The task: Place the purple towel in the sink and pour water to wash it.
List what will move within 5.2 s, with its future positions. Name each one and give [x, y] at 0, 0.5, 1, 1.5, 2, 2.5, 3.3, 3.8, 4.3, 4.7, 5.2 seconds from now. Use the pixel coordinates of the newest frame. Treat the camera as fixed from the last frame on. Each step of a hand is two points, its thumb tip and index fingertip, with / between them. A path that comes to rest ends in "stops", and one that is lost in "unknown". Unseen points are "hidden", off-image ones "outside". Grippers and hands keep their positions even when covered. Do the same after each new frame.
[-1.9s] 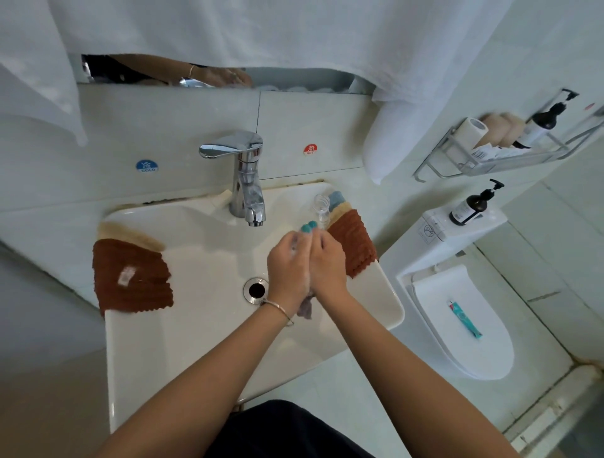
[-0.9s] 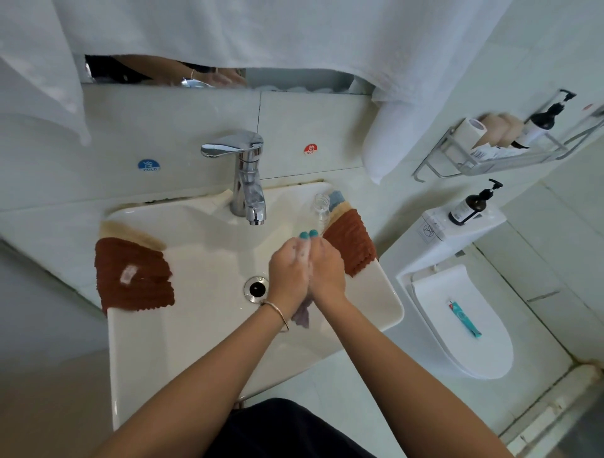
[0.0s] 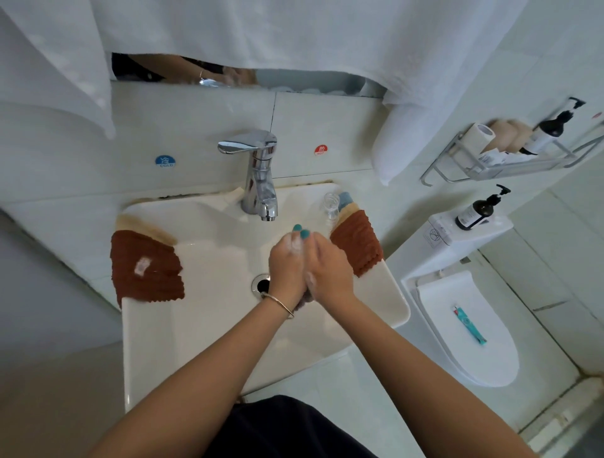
purple towel: [306, 296] [312, 291] [308, 289] [313, 284] [321, 277] [322, 276] [326, 273] [325, 251] [321, 297] [312, 283] [293, 285]
left hand: [300, 228]/[310, 247] [304, 222]/[314, 243] [300, 219]/[310, 238] [306, 212]/[317, 233] [314, 209]/[326, 225] [317, 205]/[327, 225] [324, 217]/[336, 226] [303, 209]/[311, 230] [314, 229]/[324, 244] [304, 227]/[310, 242] [291, 231]/[291, 237]
right hand: [305, 239]/[308, 258] [312, 236]/[312, 250] [306, 228]/[309, 249] [315, 222]/[317, 245] [326, 218]/[326, 241] [330, 220]/[330, 242] [332, 221]/[329, 242] [334, 232]/[333, 243] [326, 223]/[327, 245] [314, 232]/[320, 250] [300, 235]/[301, 251]

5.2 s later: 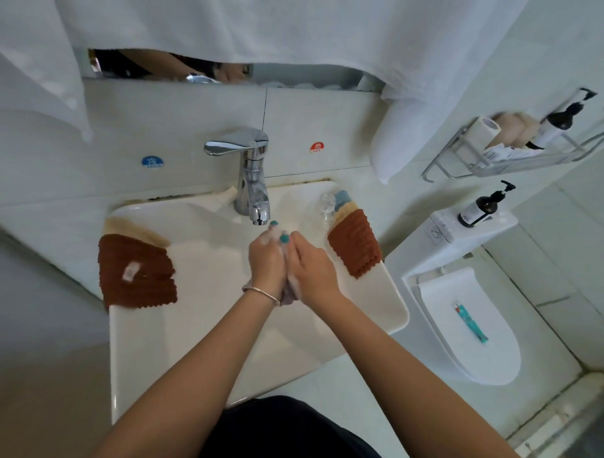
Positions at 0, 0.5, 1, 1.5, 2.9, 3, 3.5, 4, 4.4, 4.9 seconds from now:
purple towel: [287, 291] [289, 302] [287, 295] [294, 296] [302, 255] [315, 274] [312, 283] [305, 302] [303, 286] [300, 278]
left hand: [285, 234]/[285, 241] [283, 240]/[285, 255] [284, 231]/[285, 242] [291, 230]/[294, 245] [282, 215]/[295, 231] [306, 227]/[314, 244] [299, 226]/[308, 246] [296, 229]/[304, 247] [292, 222]/[298, 243] [297, 231]/[298, 253]
right hand: [294, 239]/[295, 256] [290, 245]/[295, 264] [287, 240]/[291, 255] [296, 237]/[300, 259] [310, 233]/[309, 251] [316, 231]/[319, 251] [310, 227]/[314, 251] [309, 234]/[309, 255] [299, 235]/[296, 252] [304, 238]/[305, 261]

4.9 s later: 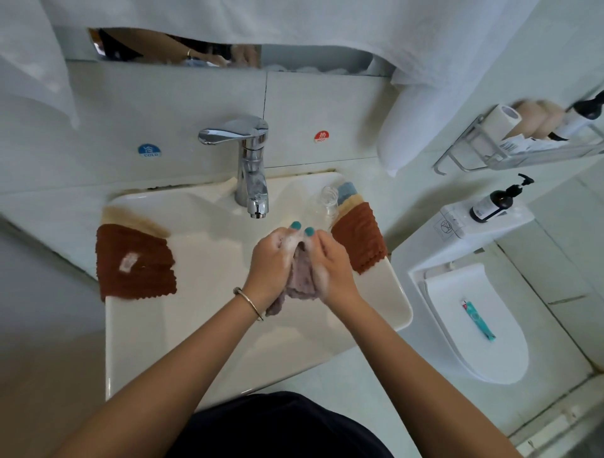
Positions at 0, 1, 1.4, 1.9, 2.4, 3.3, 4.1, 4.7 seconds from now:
purple towel: [299, 274] [268, 284] [268, 283] [271, 284] [270, 284] [272, 284] [250, 299] [256, 288]
left hand: [296, 226]/[297, 248] [239, 282]/[244, 257] [245, 289]/[241, 255] [247, 291]/[240, 254] [247, 291]/[240, 255] [245, 291]/[239, 256] [244, 313]/[221, 284] [246, 254]/[247, 248]
right hand: [304, 233]/[305, 256] [292, 296]/[292, 282] [290, 292]/[289, 272] [222, 159]/[227, 123] [213, 160]/[202, 132] [217, 148]/[209, 117] [269, 287]/[279, 283] [248, 254]/[252, 253]

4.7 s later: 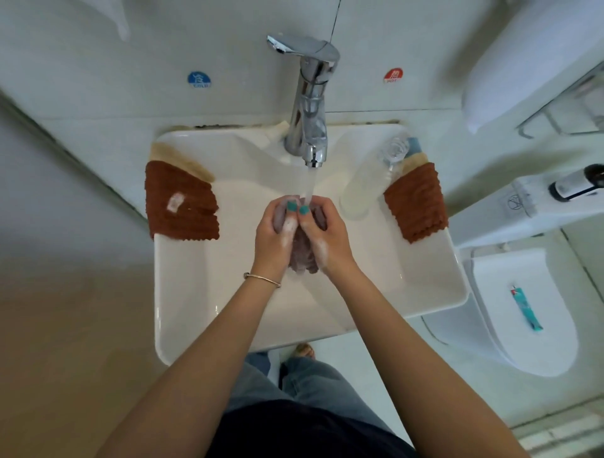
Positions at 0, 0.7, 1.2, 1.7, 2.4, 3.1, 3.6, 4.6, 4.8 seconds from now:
purple towel: [302, 244] [311, 229] [332, 219] [317, 222] [295, 227] [307, 255] [318, 226] [304, 212] [313, 216]
left hand: [294, 207]/[296, 200] [297, 174]/[308, 199] [332, 189]/[331, 199] [310, 195]/[309, 210] [275, 180]/[281, 190] [297, 173]/[305, 195] [310, 172]/[316, 194] [305, 189]/[295, 198] [310, 180]/[309, 179]
right hand: [296, 207]/[300, 206] [299, 176]/[305, 202] [338, 212]/[335, 215] [322, 202]/[324, 210] [297, 199]/[298, 214] [307, 179]/[305, 197] [326, 177]/[320, 194] [310, 190]/[308, 190] [319, 179]/[315, 185]

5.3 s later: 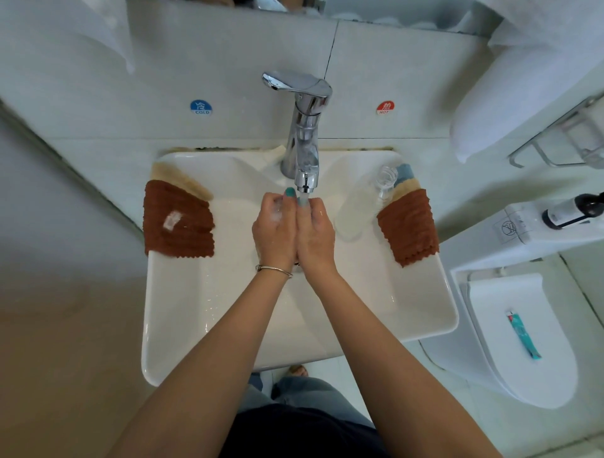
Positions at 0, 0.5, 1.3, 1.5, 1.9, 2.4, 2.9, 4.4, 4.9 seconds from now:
purple towel: [296, 236] [300, 237] [307, 239] [304, 245] [308, 237] [305, 240] [300, 244] [293, 236] [286, 218]
left hand: [292, 192]/[291, 206] [284, 192]/[293, 220] [307, 203]/[307, 212] [301, 218]/[298, 215] [305, 209]/[297, 215] [298, 214]/[297, 212] [296, 197]/[299, 200] [281, 204]/[284, 209] [289, 200]/[289, 218]
right hand: [293, 199]/[290, 210] [298, 201]/[302, 216] [302, 218]/[308, 209] [319, 202]/[327, 213] [315, 203]/[314, 212] [320, 216]/[316, 213] [311, 214]/[305, 220] [308, 221]/[306, 222] [293, 204]/[292, 215]

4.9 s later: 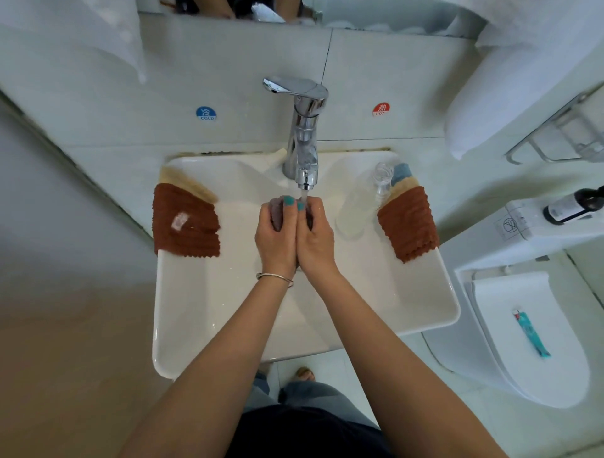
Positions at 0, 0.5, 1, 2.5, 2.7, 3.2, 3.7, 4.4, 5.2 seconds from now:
purple towel: [288, 215] [277, 213] [310, 241] [309, 236] [301, 236] [302, 229] [298, 222] [292, 213] [297, 231]
left hand: [290, 198]/[291, 216] [282, 186]/[291, 217] [305, 204]/[312, 221] [306, 205]/[308, 203] [282, 206]/[285, 214] [291, 197]/[293, 208] [290, 189]/[299, 212] [281, 197]/[285, 198] [284, 201]/[291, 212]
right hand: [294, 202]/[293, 212] [294, 195]/[292, 224] [316, 222]/[307, 217] [315, 216]/[309, 213] [305, 204]/[312, 203] [302, 200]/[304, 217] [306, 193]/[306, 221] [301, 216]/[298, 219] [306, 201]/[299, 214]

